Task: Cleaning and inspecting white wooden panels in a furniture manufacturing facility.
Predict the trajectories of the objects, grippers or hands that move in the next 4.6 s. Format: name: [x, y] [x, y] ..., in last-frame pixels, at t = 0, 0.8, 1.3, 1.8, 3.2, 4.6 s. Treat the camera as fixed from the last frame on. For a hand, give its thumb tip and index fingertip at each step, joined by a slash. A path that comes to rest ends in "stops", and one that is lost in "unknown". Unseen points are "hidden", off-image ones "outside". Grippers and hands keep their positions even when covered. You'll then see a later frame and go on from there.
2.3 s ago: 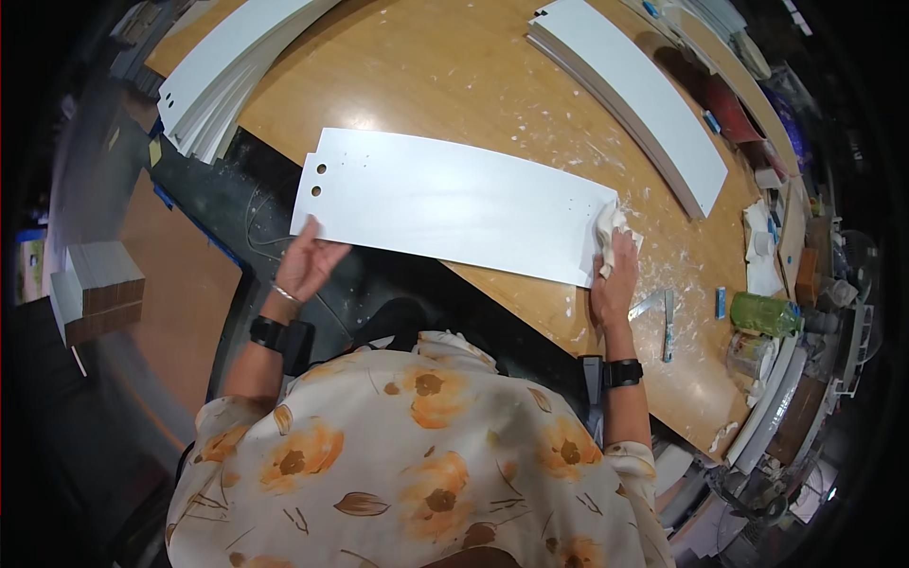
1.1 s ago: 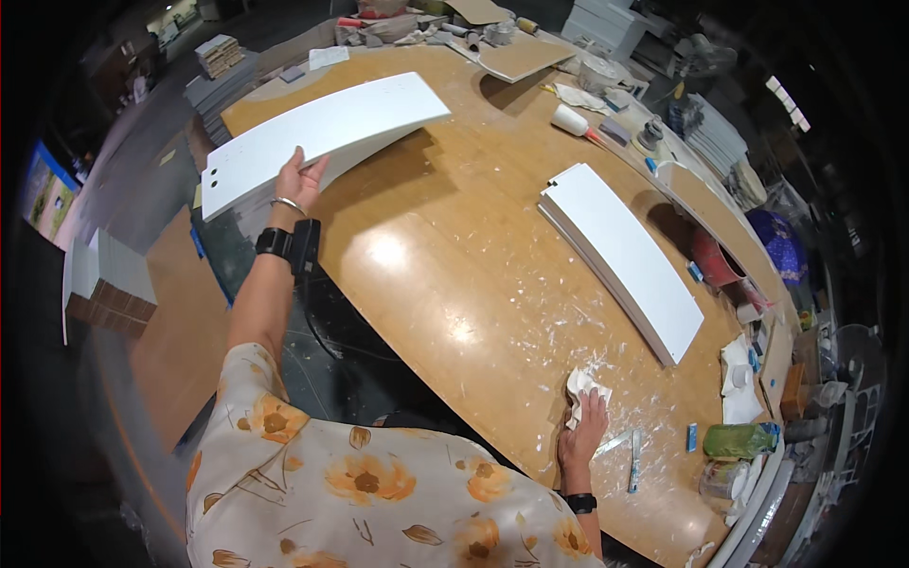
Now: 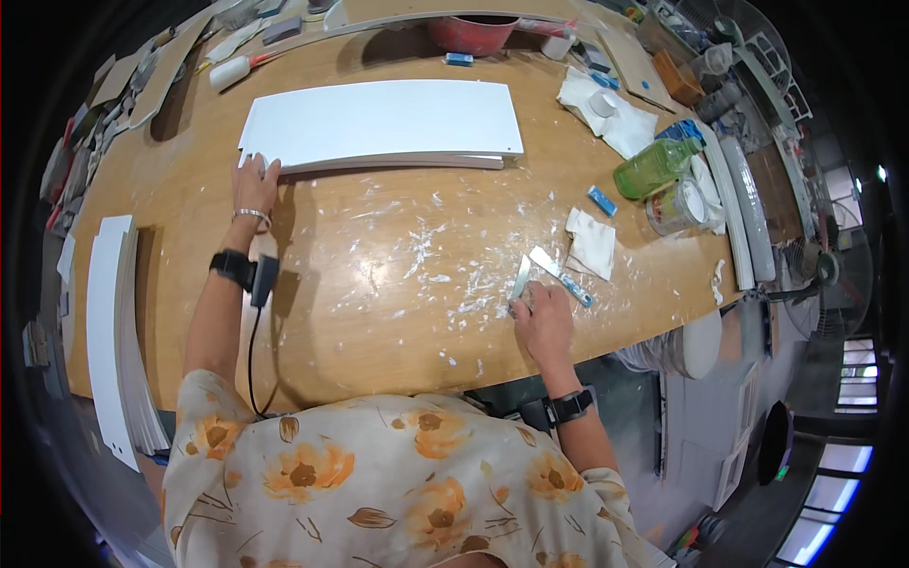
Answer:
white wooden panel: [381, 121] [340, 258] [364, 315] [422, 331] hidden hidden
blue-handled metal knife: [561, 278] [549, 267] [555, 290] [555, 354] [546, 380] [559, 360]
left hand: [281, 165]/[262, 160] [205, 325]/[212, 317] [229, 361]/[215, 364] [441, 338]/[407, 271] unknown
right hand: [523, 306]/[535, 288] [557, 291]/[562, 270] [556, 301]/[555, 281] [552, 359]/[547, 349] [541, 389]/[553, 369] [557, 371]/[562, 353]

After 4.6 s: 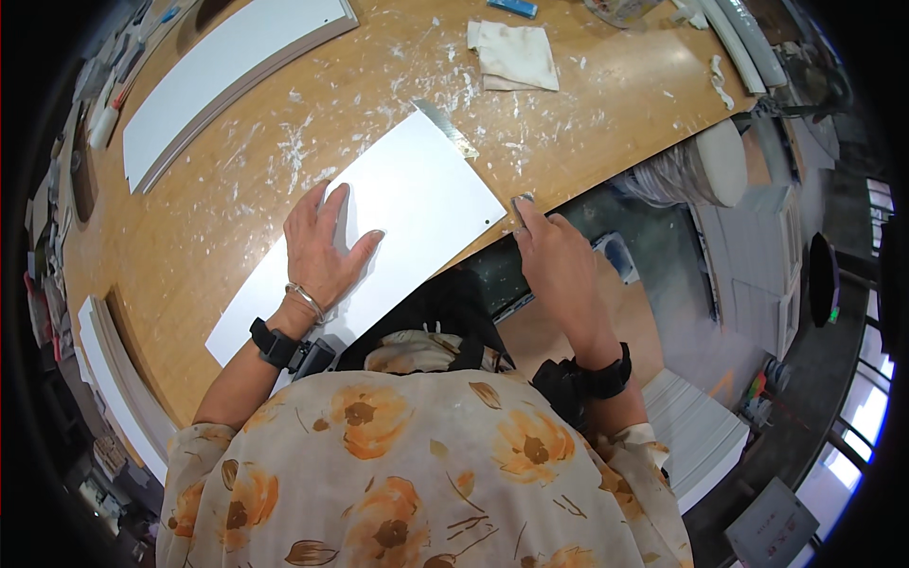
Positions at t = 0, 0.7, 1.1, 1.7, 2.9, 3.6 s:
white wooden panel: hidden [362, 245] [351, 246] [332, 274] [310, 263] [301, 268]
blue-handled metal knife: [527, 213] [513, 205] [534, 128] [538, 98] stops
thin metal scraper blade: [446, 128] [446, 128] [446, 128] [454, 104] [339, 166] [273, 351]
right hand: [525, 229]/[526, 204] [516, 220]/[514, 195] [550, 154]/[538, 123] [465, 108]/[448, 87] [362, 166]/[359, 159] [284, 343]/[284, 341]

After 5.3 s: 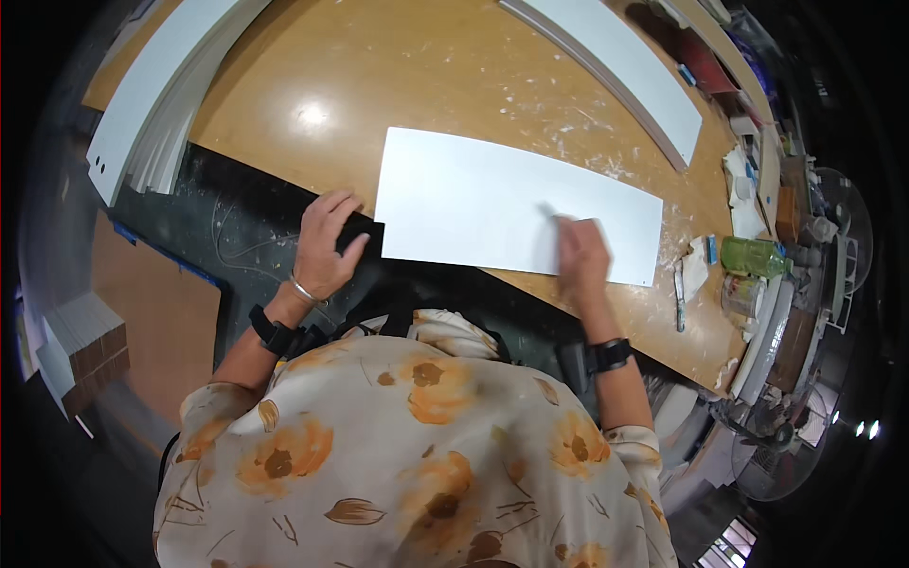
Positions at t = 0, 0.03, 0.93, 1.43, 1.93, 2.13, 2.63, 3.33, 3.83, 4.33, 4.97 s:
white wooden panel: [523, 203] [523, 203] [494, 199] [496, 207] [514, 183] [510, 183] [513, 180] [435, 179] [197, 1] [193, 20] [193, 20]
white wooden panel: [622, 60] [622, 60] [622, 60] [622, 60] [622, 60] [622, 60] [622, 60] [622, 60] [622, 60] [622, 60] [632, 84]
thin metal scraper blade: [550, 214] [523, 226] [540, 207] [670, 208] [367, 224] [454, 127] [448, 214] [633, 224] [628, 229] [635, 236] [626, 235]
left hand: [361, 238]/[357, 198] [367, 239]/[365, 196] [309, 167]/[287, 152] [346, 261]/[344, 257] [320, 203]/[370, 211] [306, 213]/[376, 217] [348, 221]/[367, 220] [363, 212]/[380, 208] [153, 62]/[172, 53] outside/[447, 5] [525, 35]/[523, 43]
right hand: [549, 242]/[543, 230] [535, 252]/[528, 240] [555, 233]/[551, 221] [661, 218]/[661, 213] [408, 215]/[397, 207] [452, 155]/[447, 146] [480, 231]/[475, 220] [632, 238]/[635, 229] [630, 242]/[631, 234] [635, 249]/[638, 244] [624, 247]/[632, 241]

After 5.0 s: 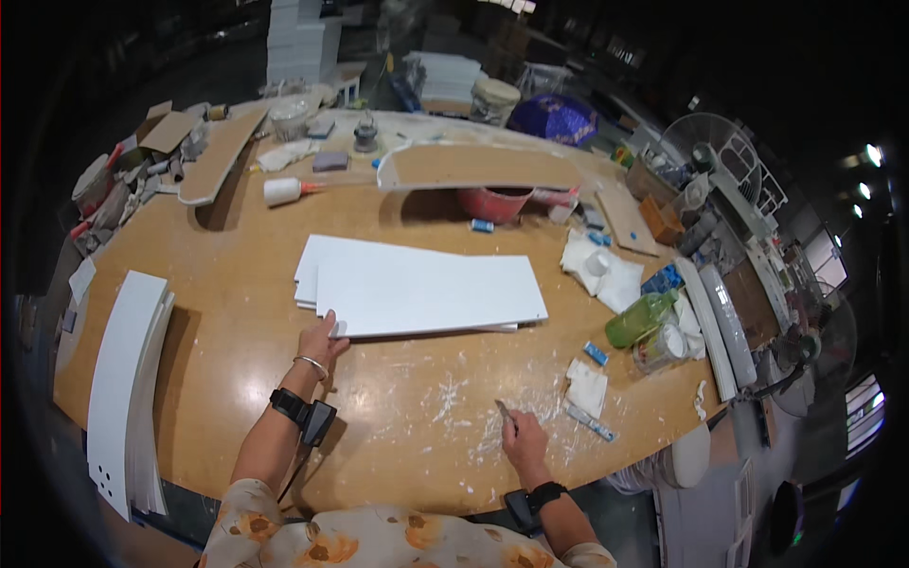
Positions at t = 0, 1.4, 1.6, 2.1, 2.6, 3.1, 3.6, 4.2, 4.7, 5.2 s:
white wooden panel: [429, 293] [418, 465] [420, 460] [412, 463] [410, 464] [400, 470] [400, 467] [409, 464] [420, 450] [404, 468]
thin metal scraper blade: [504, 412] [517, 395] [390, 441] [483, 392] [333, 437] [331, 501] [400, 444] [349, 538] [550, 417] [521, 408]
left hand: [332, 313]/[337, 318] [312, 513]/[326, 517] [318, 506]/[332, 511] [322, 508]/[337, 515] [306, 511]/[336, 509] [273, 510]/[338, 509] [269, 508]/[328, 508] [281, 511]/[321, 509] [317, 508]/[317, 485] [267, 475]/[263, 475]
right hand: [510, 421]/[512, 412] [517, 407]/[517, 401] [417, 452]/[412, 449] [481, 400]/[480, 392] [343, 450]/[338, 442] [343, 496]/[332, 494] [411, 456]/[400, 449] [370, 532]/[360, 529] [554, 429]/[556, 425] [531, 414]/[529, 413]

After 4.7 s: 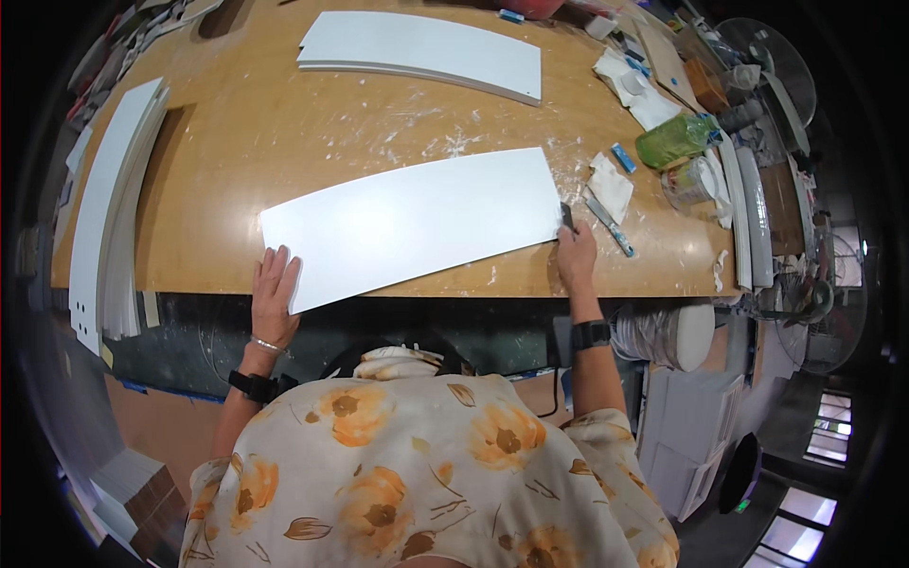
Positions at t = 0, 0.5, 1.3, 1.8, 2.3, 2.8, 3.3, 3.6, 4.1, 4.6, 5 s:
white wooden panel: [415, 223] [391, 234] [390, 239] [397, 212] [395, 212] [407, 210] [338, 248] [325, 250] [185, 189] [102, 205] [104, 204]
thin metal scraper blade: [567, 216] [536, 187] [471, 145] [279, 259] [288, 321] [471, 182] [556, 184] [512, 190] [522, 196] [537, 198] [540, 201]
left hand: [290, 294]/[290, 257] [239, 254]/[238, 260] [283, 332]/[292, 331] [297, 305]/[309, 297] [245, 294]/[304, 289] [293, 292]/[307, 293] [233, 337]/[249, 327] [292, 303]/[316, 299] [168, 261]/[182, 243] [98, 219]/[112, 213] [228, 106]/[239, 110]
right hand: [569, 229]/[571, 228] [547, 195]/[545, 197] [457, 162]/[454, 157] [296, 259]/[293, 255] [316, 311]/[304, 307] [476, 201]/[471, 195] [554, 197]/[555, 193] [523, 202]/[521, 193] [532, 206]/[529, 197] [547, 212]/[544, 203] [546, 213]/[546, 202]

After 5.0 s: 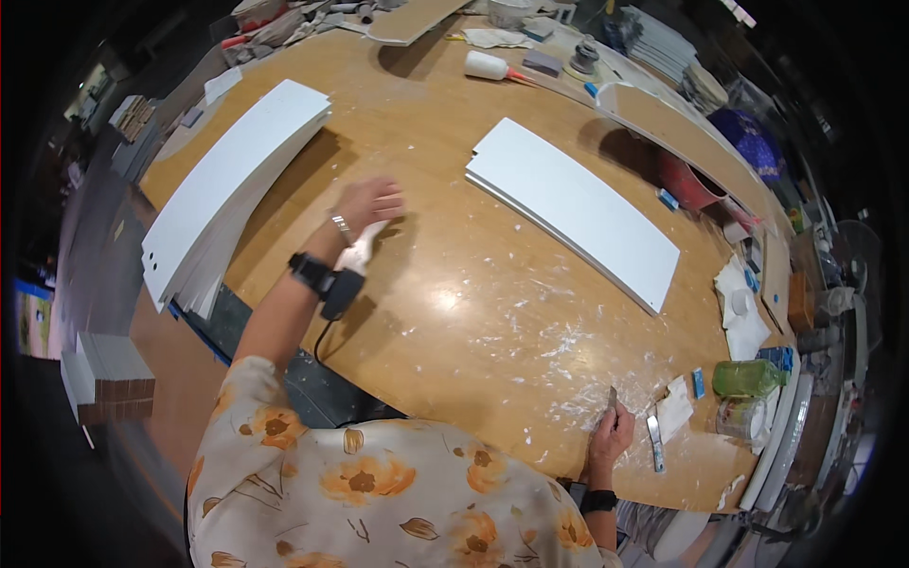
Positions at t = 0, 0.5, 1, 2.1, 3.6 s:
white wooden panel: [579, 206] [589, 218] [607, 232] [493, 382] [478, 370]
thin metal scraper blade: [612, 399] [605, 400] [609, 394] [488, 407] [372, 330]
left hand: [382, 176]/[390, 182] [476, 201]/[462, 189] [503, 230]/[498, 234] [345, 380]/[341, 388] [366, 378]/[368, 387]
right hand: [612, 412]/[616, 403] [605, 413]/[611, 406] [608, 406]/[613, 400] [509, 420]/[507, 417] [390, 344]/[387, 338]

